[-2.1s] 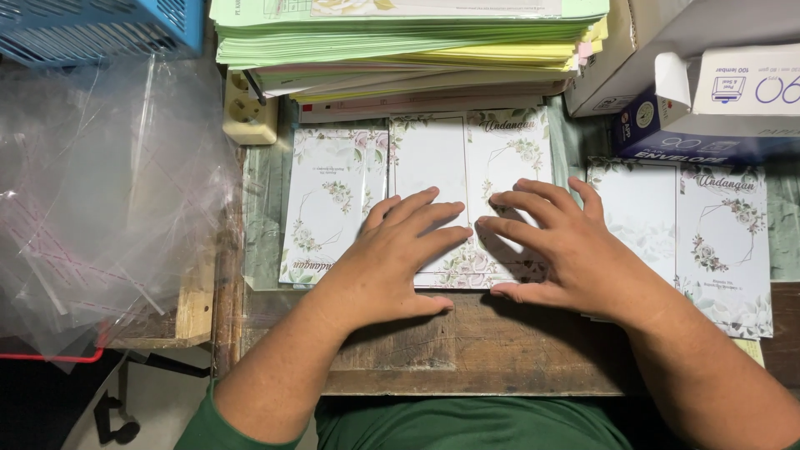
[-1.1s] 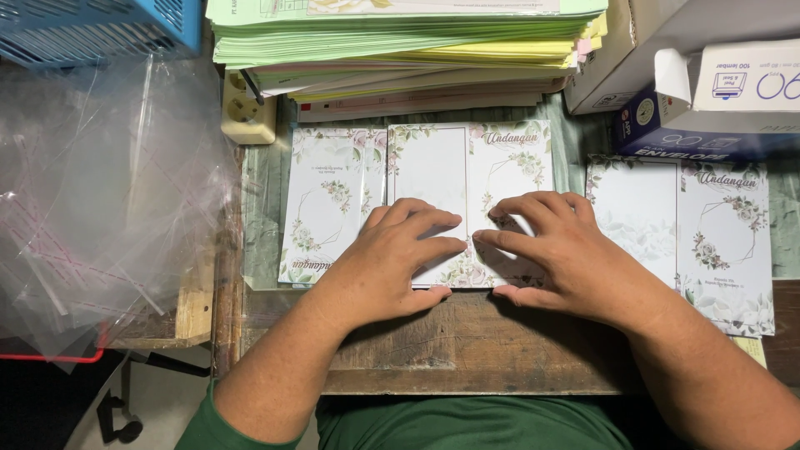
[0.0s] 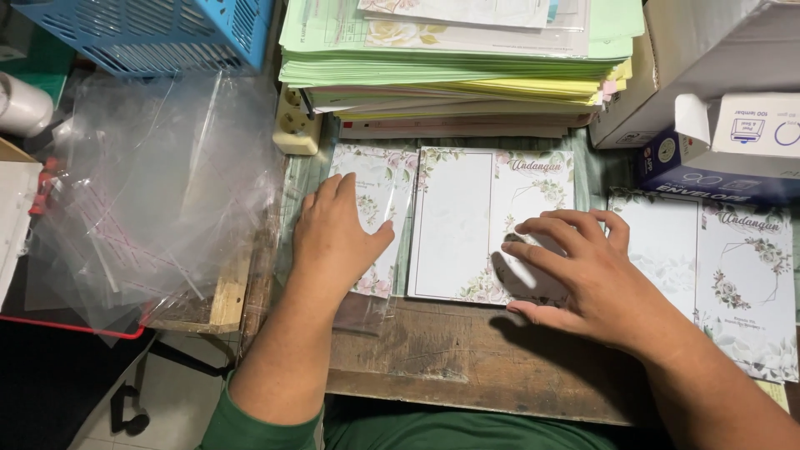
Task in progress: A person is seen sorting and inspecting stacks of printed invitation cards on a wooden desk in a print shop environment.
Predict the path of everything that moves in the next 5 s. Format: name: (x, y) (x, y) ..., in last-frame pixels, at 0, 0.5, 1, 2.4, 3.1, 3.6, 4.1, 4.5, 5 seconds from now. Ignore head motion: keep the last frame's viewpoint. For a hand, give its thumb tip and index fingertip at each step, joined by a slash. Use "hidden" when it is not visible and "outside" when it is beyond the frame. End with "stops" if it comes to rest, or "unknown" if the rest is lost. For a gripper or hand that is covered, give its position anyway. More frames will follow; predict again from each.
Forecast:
floral invitation card: (356, 206) (363, 190) (501, 197) (542, 216) (519, 214) (283, 91) (553, 216) (548, 213) (576, 206)
clear plastic sleeve: (362, 215) (365, 190) (488, 181) (527, 185) (518, 192) (547, 148) (522, 157) (522, 191) (482, 215)
left hand: (389, 223)/(348, 176) (353, 205)/(372, 162) (485, 277)/(490, 268) (421, 219)/(420, 201) (411, 208)/(414, 205) (292, 191)/(309, 173) (436, 216)/(432, 217) (443, 219)/(431, 215) (419, 208)/(421, 194)
right hand: (511, 313)/(505, 249) (531, 273)/(530, 229) (578, 240)/(578, 204) (621, 217)/(634, 203) (620, 219)/(632, 204) (658, 198)/(695, 165) (613, 243)/(592, 221) (562, 259)/(560, 264) (634, 224)/(636, 269)

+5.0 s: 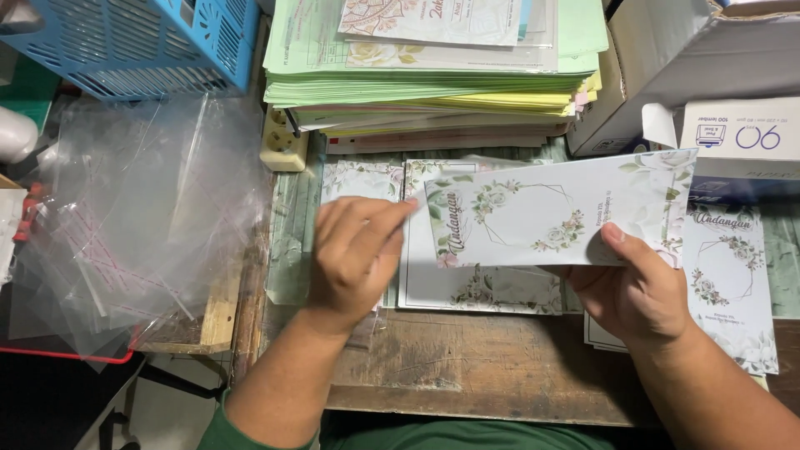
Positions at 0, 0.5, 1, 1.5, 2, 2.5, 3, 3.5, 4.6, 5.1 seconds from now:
floral invitation card: (552, 212) (568, 203) (552, 205) (461, 266) (457, 274) (453, 280) (447, 307) (448, 309) (486, 257) (506, 240)
clear plastic sleeve: (462, 225) (104, 197) (165, 197) stops
left hand: (402, 219)/(403, 207) (140, 188)/(150, 156) (311, 196)/(277, 145) (475, 328)/(458, 205) (470, 339)/(454, 217) (464, 346)/(450, 224) (473, 363)/(472, 249) (471, 378)/(469, 253) (449, 270)/(431, 225) (417, 207)/(427, 216)
right hand: (609, 227)/(613, 272) (620, 214)/(583, 204) (618, 228)/(609, 173) (520, 278)/(518, 236) (536, 267)/(556, 198) (539, 265)/(556, 209) (532, 290)/(530, 230) (528, 293)/(519, 245) (555, 250)/(526, 246) (579, 207)/(549, 211)

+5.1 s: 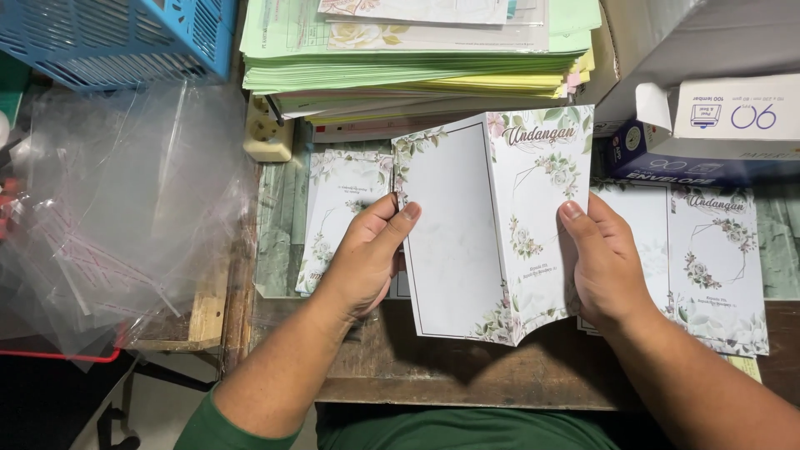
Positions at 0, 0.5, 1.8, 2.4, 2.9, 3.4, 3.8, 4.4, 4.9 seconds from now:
floral invitation card: (498, 228) (481, 216) (473, 217) (531, 160) (493, 222) (489, 236) stops
left hand: (405, 196)/(416, 205) (383, 194)/(390, 227) (418, 220)/(418, 192) (441, 258)/(424, 195) (405, 226)/(393, 188) (433, 239)/(432, 216) (433, 237)/(419, 241) (451, 242)/(399, 205) (418, 232)/(415, 206)
right hand: (572, 193)/(541, 197) (590, 204)/(564, 231) (532, 236)/(539, 182) (554, 218)/(566, 191) (568, 227)/(568, 189) (535, 244)/(545, 208) (534, 240)/(543, 220) (510, 245)/(536, 214) (546, 243)/(546, 221)

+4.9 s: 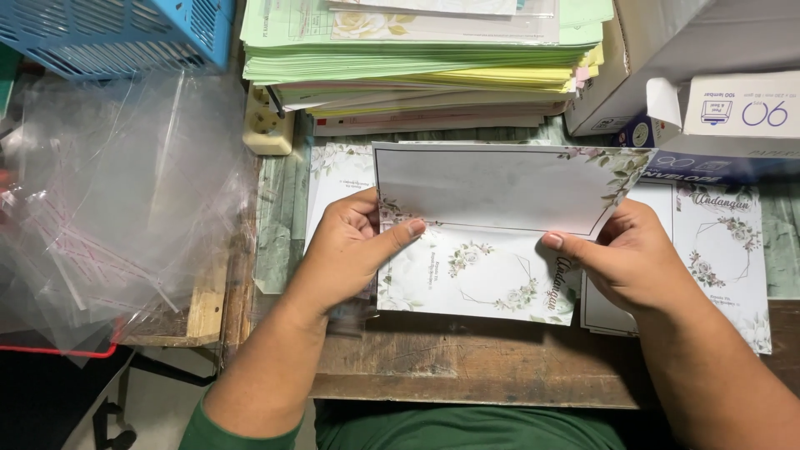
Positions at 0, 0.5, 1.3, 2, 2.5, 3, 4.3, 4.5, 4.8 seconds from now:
floral invitation card: (490, 230) (485, 212) (480, 204) (487, 235) (488, 236) (487, 222) (501, 220) (484, 190) (484, 205)
left hand: (422, 228)/(418, 201) (412, 221)/(382, 216) (400, 209)/(389, 197) (436, 241)/(430, 223) (436, 241)/(400, 239) (427, 227)/(401, 239) (395, 221)/(410, 181) (417, 213)/(408, 194) (421, 226)/(398, 179)
right hand: (550, 240)/(550, 218) (562, 224)/(562, 200) (571, 211)/(579, 189) (528, 237)/(535, 207) (533, 234)/(541, 204) (543, 227)/(548, 202) (601, 185)/(620, 137) (577, 196)/(588, 152) (547, 229)/(574, 154)

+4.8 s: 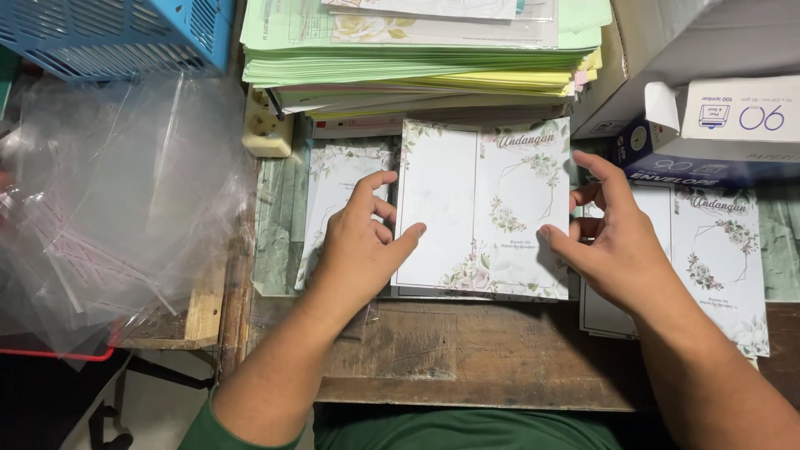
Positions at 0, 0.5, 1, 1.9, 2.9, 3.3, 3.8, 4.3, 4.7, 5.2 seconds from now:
floral invitation card: (482, 209) (478, 219) (475, 223) stops
floral invitation card: (334, 200) (334, 200) (334, 200) (347, 216) (322, 183) (321, 178) (327, 176) (425, 184) (493, 192) (519, 198)
clear plastic sleeve: (329, 209) (329, 209) (329, 209) (344, 228) (301, 214) (300, 213) (302, 211) (407, 196) (475, 173) (497, 169)
left hand: (419, 230)/(397, 183) (424, 247)/(407, 218) (429, 247)/(405, 203) (384, 215)/(361, 177) (340, 213)/(336, 197) (338, 207)/(329, 179) (343, 204)/(330, 177) (402, 226)/(400, 213) (451, 264)/(446, 245) (371, 214)/(378, 190)
right hand: (546, 232)/(572, 158) (541, 244)/(544, 186) (523, 248)/(533, 197) (520, 247)/(524, 204) (521, 248)/(525, 205) (521, 247)/(525, 205) (522, 246)/(525, 203) (557, 230)/(524, 220) (567, 230)/(563, 206) (592, 207)/(603, 186)

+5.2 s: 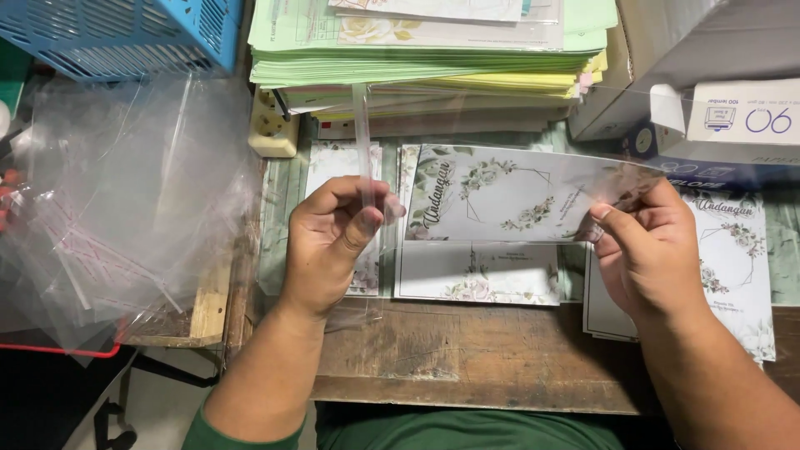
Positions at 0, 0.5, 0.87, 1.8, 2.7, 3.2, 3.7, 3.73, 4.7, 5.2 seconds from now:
floral invitation card: (525, 198) (518, 210) (498, 205) (517, 228) (493, 353) (535, 175) (537, 173) (537, 174) (502, 162) (474, 190)
clear plastic sleeve: (502, 169) (501, 186) (503, 187) (509, 184) (491, 292) (289, 188) (166, 170) (158, 169) (132, 207) (132, 207)
left hand: (377, 214)/(383, 190) (379, 217)/(397, 204) (388, 203)/(375, 231) (410, 217)/(396, 215) (466, 321)/(490, 253) (302, 170)/(308, 165) (150, 175)/(163, 164) (141, 176)/(153, 168) (135, 187)/(134, 158) (458, 266)/(439, 238)
right hand: (598, 208)/(609, 188) (593, 212)/(604, 189) (595, 213)/(611, 193) (671, 237)/(569, 205) (552, 314)/(527, 292) (607, 191)/(574, 164) (612, 189)/(575, 165) (612, 188)/(572, 166) (561, 219)/(576, 196) (520, 266)/(530, 218)

